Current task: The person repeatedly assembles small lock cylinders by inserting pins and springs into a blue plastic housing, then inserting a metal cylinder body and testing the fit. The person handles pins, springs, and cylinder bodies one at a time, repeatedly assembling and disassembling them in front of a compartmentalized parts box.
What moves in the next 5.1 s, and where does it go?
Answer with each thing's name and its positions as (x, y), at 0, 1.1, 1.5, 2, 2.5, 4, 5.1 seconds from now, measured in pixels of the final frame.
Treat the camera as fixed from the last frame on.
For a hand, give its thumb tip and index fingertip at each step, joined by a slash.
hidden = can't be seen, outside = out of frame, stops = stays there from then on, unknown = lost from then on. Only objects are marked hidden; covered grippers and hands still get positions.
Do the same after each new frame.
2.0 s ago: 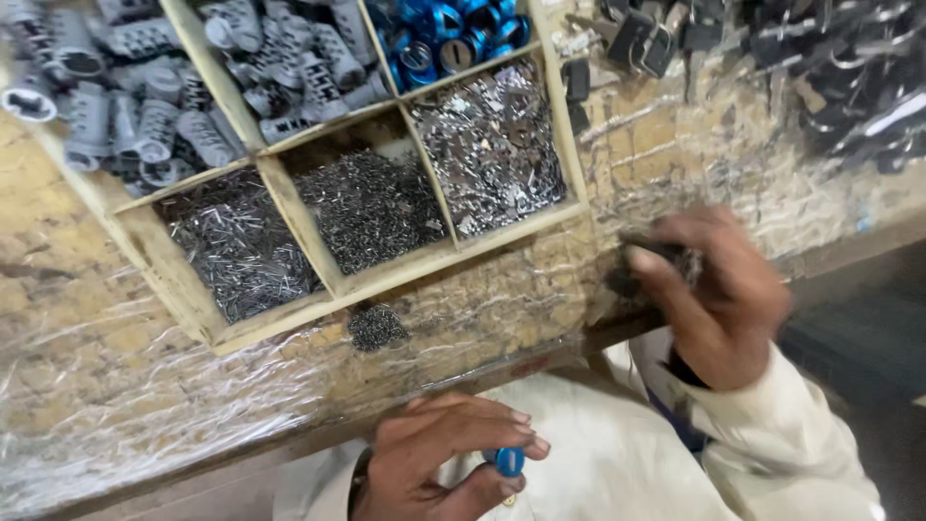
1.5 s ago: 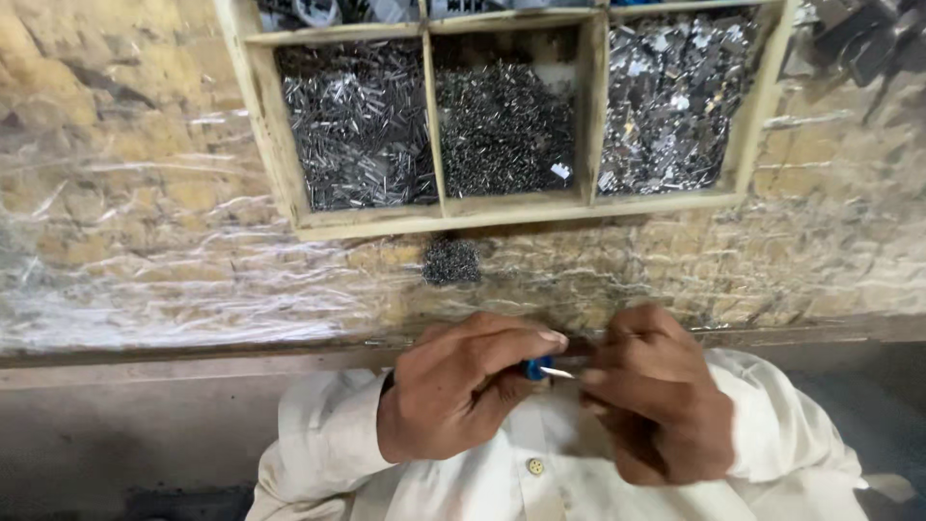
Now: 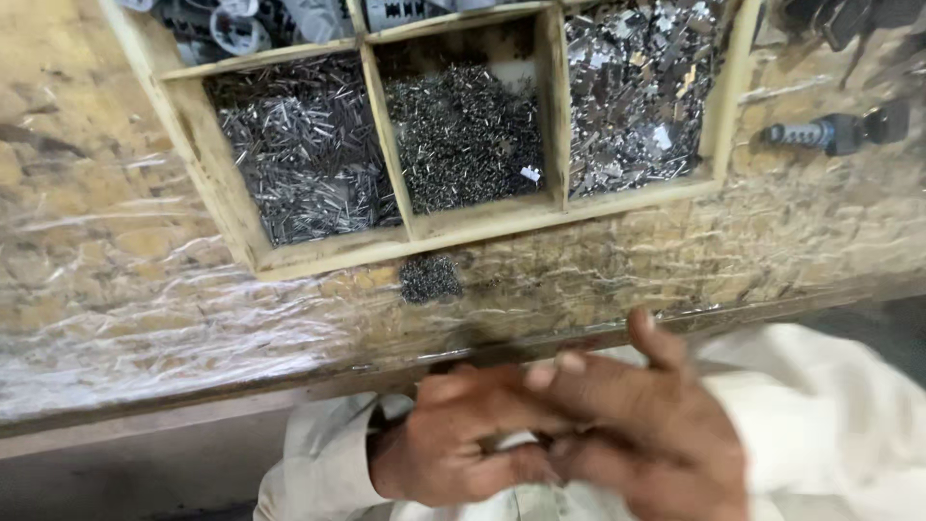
small metal shutter plate: hidden hidden (548, 376) (564, 377) hidden (495, 348) (516, 343)
left hand: (562, 471)/(562, 418) (515, 417)/(518, 403) (538, 377)/(532, 360) (559, 384)/(557, 379) (487, 365)/(480, 359) (476, 349)/(482, 342) (501, 344)/(504, 339)
right hand: (540, 397)/(518, 389) (614, 409)/(595, 405) (578, 372)/(576, 363) (583, 361)/(579, 359) (469, 212)/(418, 183) (570, 359)/(566, 349) (429, 206)/(421, 194)

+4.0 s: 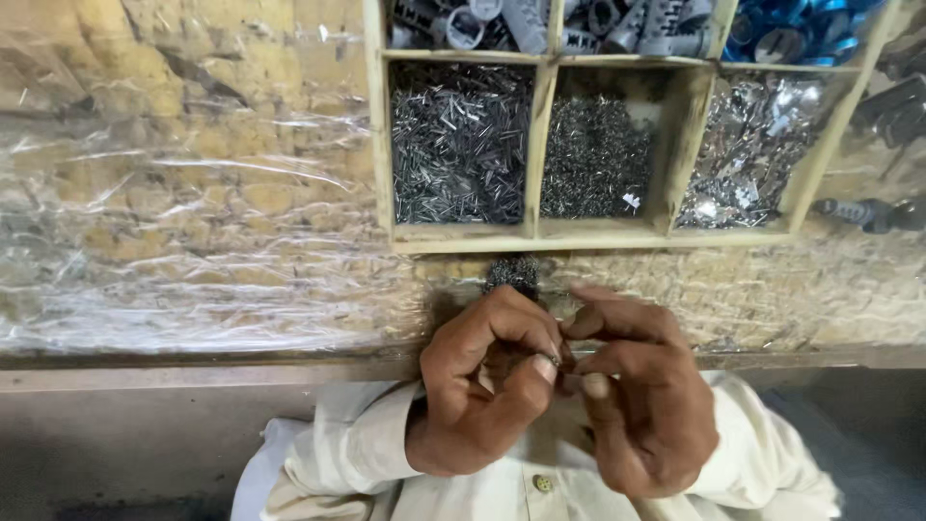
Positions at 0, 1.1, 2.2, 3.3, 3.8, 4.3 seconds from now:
small metal shutter plate: (554, 362) (565, 361) (595, 369) (593, 368) (589, 370) (558, 351)
left hand: (537, 360)/(540, 355) (550, 360)/(553, 356) (585, 370)/(583, 360) (578, 375)/(583, 365) (567, 370)/(576, 360) (539, 351)/(553, 339)
right hand: (616, 383)/(619, 373) (525, 221)/(529, 208) (599, 354)/(607, 343) (617, 373)/(628, 371) (599, 361)/(610, 338) unknown

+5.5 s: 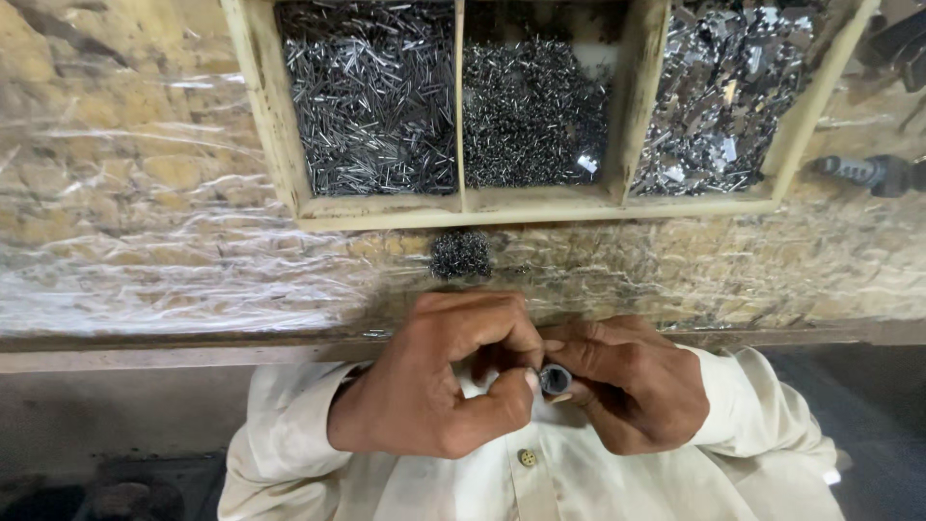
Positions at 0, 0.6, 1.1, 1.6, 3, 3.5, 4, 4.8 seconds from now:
grey lock cylinder body: (554, 379) (561, 393) hidden hidden (517, 329) (529, 333) (519, 391) (503, 396)
blue lock cap: hidden hidden hidden hidden (584, 338) (602, 350) (527, 381) (520, 399)
left hand: (519, 386)/(516, 377) (521, 409)/(500, 400) (582, 370)/(573, 347) (546, 352)/(549, 345) (522, 334)/(515, 332) (523, 351)/(521, 341) (556, 371)/(542, 323) (535, 407)/(538, 376)
right hand: (577, 381)/(555, 346) (589, 372)/(583, 355) (565, 357)/(571, 336) outside (613, 347)/(597, 313) (610, 361)/(617, 322) (555, 394)/(569, 384) (742, 288)/(815, 240)

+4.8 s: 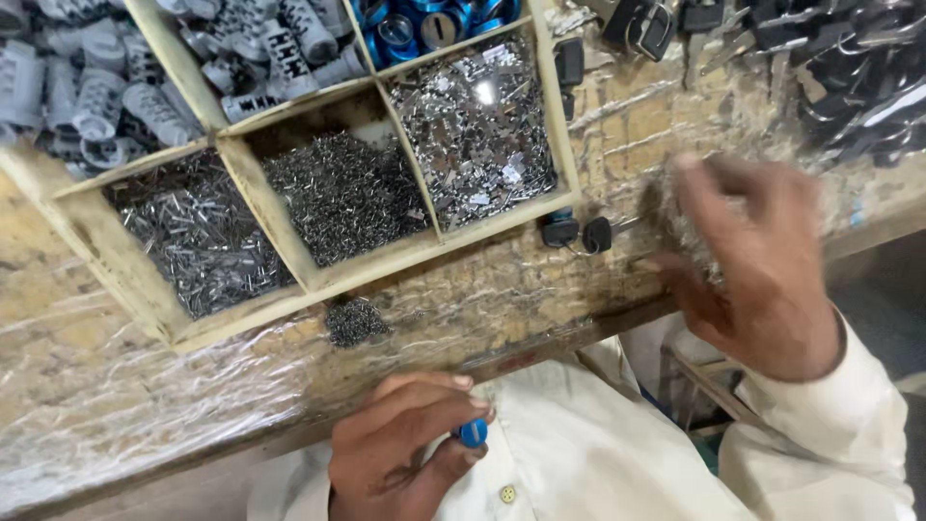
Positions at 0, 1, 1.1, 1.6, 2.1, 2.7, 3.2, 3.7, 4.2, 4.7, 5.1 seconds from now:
grey lock cylinder with blue cap: (557, 216) (582, 263) (745, 343) (564, 312) hidden hidden hidden hidden hidden hidden hidden
pair of black-headed keys on a ring: (582, 233) (598, 349) (613, 368) (508, 415) hidden hidden hidden hidden hidden hidden hidden
grey lock cylinder body: (454, 434) hidden hidden (502, 440) hidden hidden hidden hidden hidden hidden hidden
blue lock cap: (472, 431) (478, 405) (504, 407) (524, 443) hidden hidden hidden hidden hidden hidden hidden
left hand: (489, 435)/(482, 404) (487, 406)/(462, 380) (491, 414)/(467, 388) (504, 442)/(426, 372) (500, 417)/(446, 351) (517, 471)/(514, 424) (471, 437)/(469, 427) (454, 424)/(460, 417) (482, 397)/(473, 390) (491, 396)/(490, 385) (490, 398)/(495, 385)
right hand: (655, 255)/(684, 192) (609, 352)/(544, 359) (611, 346)/(549, 353) (524, 410)/(500, 351) (591, 188)/(556, 152) (516, 429)/(508, 429) (529, 349)/(529, 299) (536, 328)/(520, 315) (529, 380)/(525, 376) (518, 376)/(509, 371) (527, 379)/(519, 374)

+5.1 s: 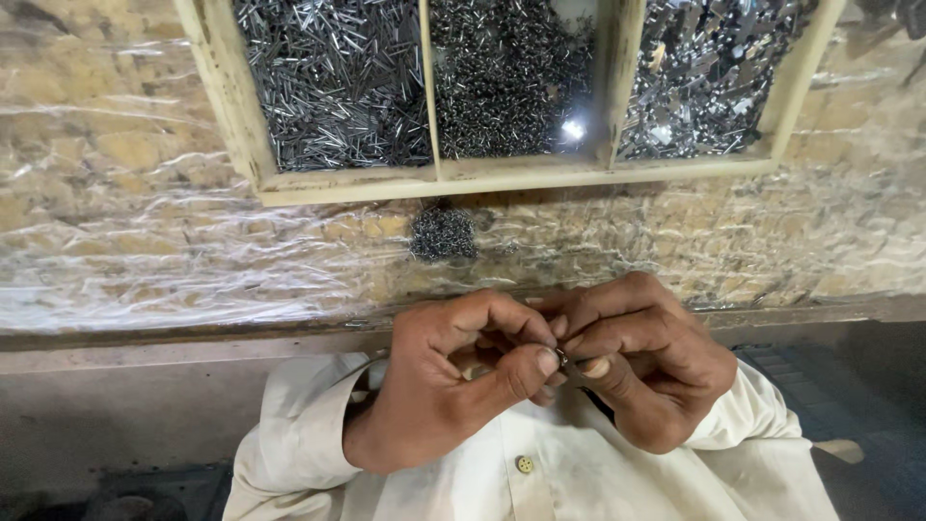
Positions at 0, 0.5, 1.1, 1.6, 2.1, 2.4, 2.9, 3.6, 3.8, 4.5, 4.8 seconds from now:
small metal shutter plate: (561, 357) (568, 354) (560, 365) (551, 360) (541, 349) (536, 342) (527, 331) (483, 324) (518, 325) (553, 354) (547, 347)
left hand: (544, 360)/(546, 348) (550, 359)/(557, 345) (534, 365)/(538, 356) (540, 363)/(527, 352) (516, 327)/(510, 316) (507, 327)/(508, 315) (513, 327)/(516, 320) (468, 319)/(479, 313) (499, 324)/(505, 319) (534, 347)/(532, 337) (536, 350)/(532, 333)
right hand: (585, 352)/(580, 344) (587, 368)/(586, 351) (587, 370)/(583, 358) (562, 356)/(563, 341) (521, 174)/(477, 137) (468, 197)/(409, 166) (590, 346)/(598, 339) (499, 180)/(492, 133) (583, 332)/(589, 325) (583, 337)/(597, 335) (585, 344)/(589, 339)

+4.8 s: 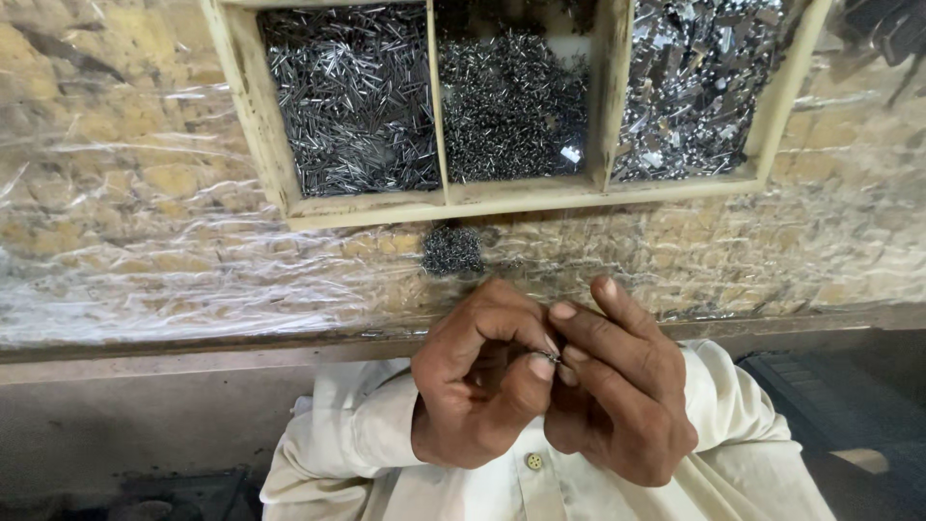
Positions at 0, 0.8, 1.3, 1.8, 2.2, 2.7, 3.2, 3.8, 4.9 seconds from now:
grey lock cylinder body: hidden hidden hidden (568, 359) (578, 372) (574, 397) (567, 377) (557, 348) (539, 328)
small metal shutter plate: (553, 357) (546, 343) (540, 360) (533, 380) (557, 368) hidden hidden hidden hidden
left hand: (542, 360)/(538, 344) (531, 345)/(539, 337) (529, 341)/(534, 327) (515, 377)/(521, 371) (542, 372)/(532, 363) (536, 406)/(522, 392) (576, 383)/(586, 342) (555, 373)/(547, 368) (539, 346)/(533, 336)
right hand: (590, 354)/(594, 349) (580, 327)/(593, 289) unknown

